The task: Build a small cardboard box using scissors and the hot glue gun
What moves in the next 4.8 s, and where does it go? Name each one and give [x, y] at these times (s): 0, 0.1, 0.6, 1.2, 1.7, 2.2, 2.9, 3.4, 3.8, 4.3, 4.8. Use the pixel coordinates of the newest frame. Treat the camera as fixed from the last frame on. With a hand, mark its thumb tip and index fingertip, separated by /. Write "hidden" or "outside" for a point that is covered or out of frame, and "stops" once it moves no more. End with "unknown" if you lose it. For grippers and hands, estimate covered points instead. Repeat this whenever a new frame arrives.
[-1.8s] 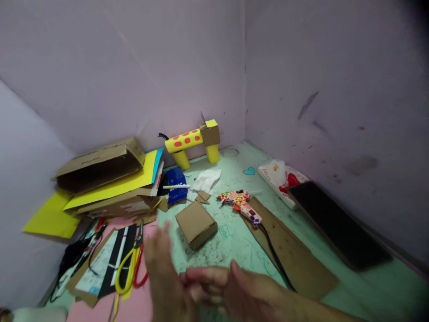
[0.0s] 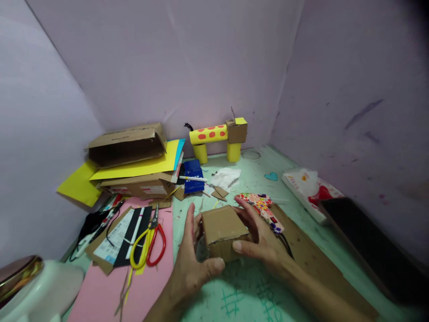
small cardboard box: [225, 233] [225, 232] [224, 234] [224, 238] [224, 237] [225, 237] [219, 234] [219, 235] [208, 225] stops
floral hot glue gun: [259, 206] [259, 206] [259, 206] [259, 206] [259, 206] [259, 206] [259, 206] [259, 206] [260, 204] [262, 189] [255, 213]
left hand: [222, 259]/[191, 205] [223, 256]/[191, 206] [224, 258]/[205, 214] [223, 264]/[213, 230] [222, 259]/[214, 228] [220, 249]/[222, 237] [211, 237]/[208, 228] [211, 238]/[203, 219] [201, 227]/[189, 212] [201, 228]/[189, 213] [204, 226]/[193, 216]
right hand: [234, 245]/[233, 198] [233, 248]/[232, 197] [233, 255]/[224, 225] [234, 256]/[228, 232] [234, 253]/[228, 231] [233, 247]/[228, 227] [233, 242]/[223, 209] [233, 236]/[223, 212] [258, 214]/[274, 219] [257, 214]/[250, 207] [245, 235]/[243, 230]

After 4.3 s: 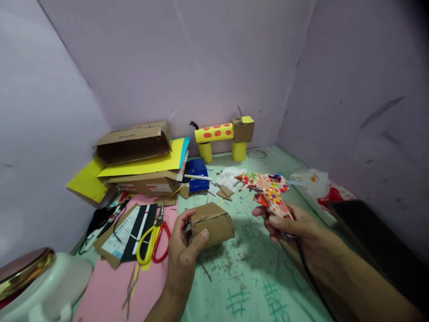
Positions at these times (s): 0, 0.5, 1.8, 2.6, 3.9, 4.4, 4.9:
floral hot glue gun: [269, 190] [261, 213] [257, 238] [269, 225] [271, 222] stops
left hand: [207, 227]/[194, 211] [210, 225]/[198, 215] [222, 238]/[202, 216] [221, 235]/[200, 216] [220, 233]/[200, 215] stops
right hand: [265, 215]/[257, 207] [252, 235]/[250, 230] [257, 258]/[243, 249] [267, 246]/[252, 227] [271, 242]/[266, 237] [274, 238]/[261, 224] [270, 239]/[271, 239]

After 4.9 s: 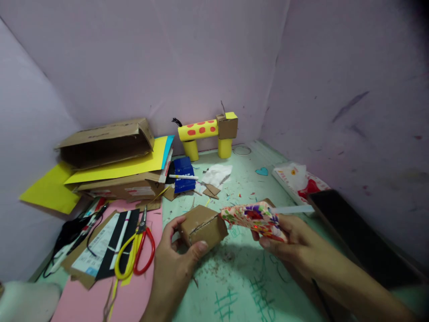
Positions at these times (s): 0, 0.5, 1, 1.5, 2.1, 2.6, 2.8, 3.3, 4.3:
small cardboard box: [203, 228] [202, 228] [211, 230] [212, 232] [218, 237] stops
floral hot glue gun: [255, 219] [266, 193] [252, 203] stops
left hand: [204, 236]/[184, 219] [197, 232]/[183, 216] [214, 249]/[193, 221] [206, 255]/[202, 226] [211, 248]/[205, 224] [210, 250]/[205, 224] [210, 253]/[213, 232] [206, 248]/[210, 238] [206, 246]/[208, 237]
right hand: [254, 239]/[255, 238] [263, 211]/[255, 214] [259, 212]/[263, 209] [231, 251]/[222, 236] [227, 248]/[224, 229] [229, 246]/[226, 229] [230, 243]/[226, 228] [229, 246]/[224, 231] [236, 244]/[231, 232]

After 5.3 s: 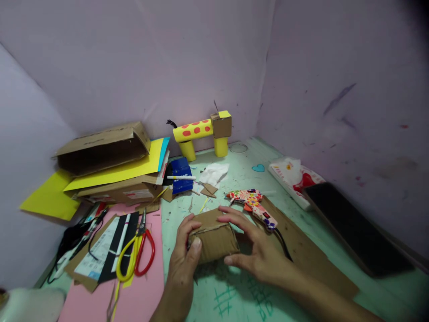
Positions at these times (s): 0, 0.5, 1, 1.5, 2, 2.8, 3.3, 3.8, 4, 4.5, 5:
small cardboard box: [212, 237] [217, 241] [220, 255] [210, 247] [198, 238] [190, 232] [188, 232] [190, 233] stops
floral hot glue gun: [250, 202] [250, 202] [250, 202] [250, 202] [249, 194] [250, 203] [235, 224] [235, 228] stops
left hand: [196, 236]/[199, 228] [214, 262]/[196, 219] [223, 274]/[190, 215] [200, 263]/[200, 231] [191, 249]/[188, 223] [183, 245]/[180, 220] [180, 245]/[182, 220] [183, 245]/[184, 221] stops
right hand: [221, 263]/[217, 222] [225, 272]/[222, 218] [223, 292]/[226, 236] [233, 249]/[234, 197] [248, 206]/[256, 198] [246, 228]/[243, 222] [241, 240]/[242, 246] [240, 241]/[224, 226] [240, 239]/[225, 218] stops

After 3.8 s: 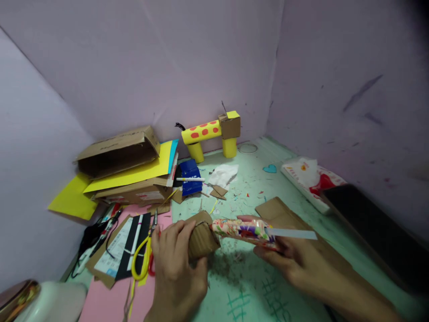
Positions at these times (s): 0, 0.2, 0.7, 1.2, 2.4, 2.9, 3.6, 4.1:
small cardboard box: [202, 236] [202, 236] [202, 236] [204, 236] [204, 233] [216, 240] [232, 239] [230, 244]
floral hot glue gun: [248, 232] [248, 233] [248, 233] [250, 233] [260, 198] [257, 191] stops
left hand: [194, 248]/[195, 224] [195, 248]/[196, 224] [195, 249]/[197, 224] [194, 249]/[197, 225] [195, 248]/[193, 222] [216, 254]/[203, 231] [221, 260]/[220, 238] [217, 259]/[223, 243]
right hand: [253, 245]/[236, 230] [253, 244]/[236, 222] [255, 245]/[236, 222] [253, 245]/[236, 221] [259, 219]/[258, 222] [258, 199]/[259, 194] [240, 254]/[233, 238] [235, 248]/[230, 245]

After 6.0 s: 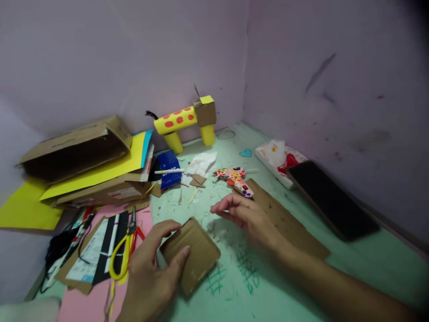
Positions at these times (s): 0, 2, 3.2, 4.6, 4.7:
small cardboard box: [191, 255] [167, 259] [193, 232] [205, 226] [205, 226]
left hand: [182, 242]/[176, 228] [167, 260]/[166, 226] [198, 245]/[171, 214] [209, 249]/[184, 209] [206, 248]/[187, 211]
right hand: [228, 213]/[220, 213] [232, 201]/[227, 198] [216, 257]/[210, 192] [223, 232]/[221, 221] [223, 237]/[218, 198]

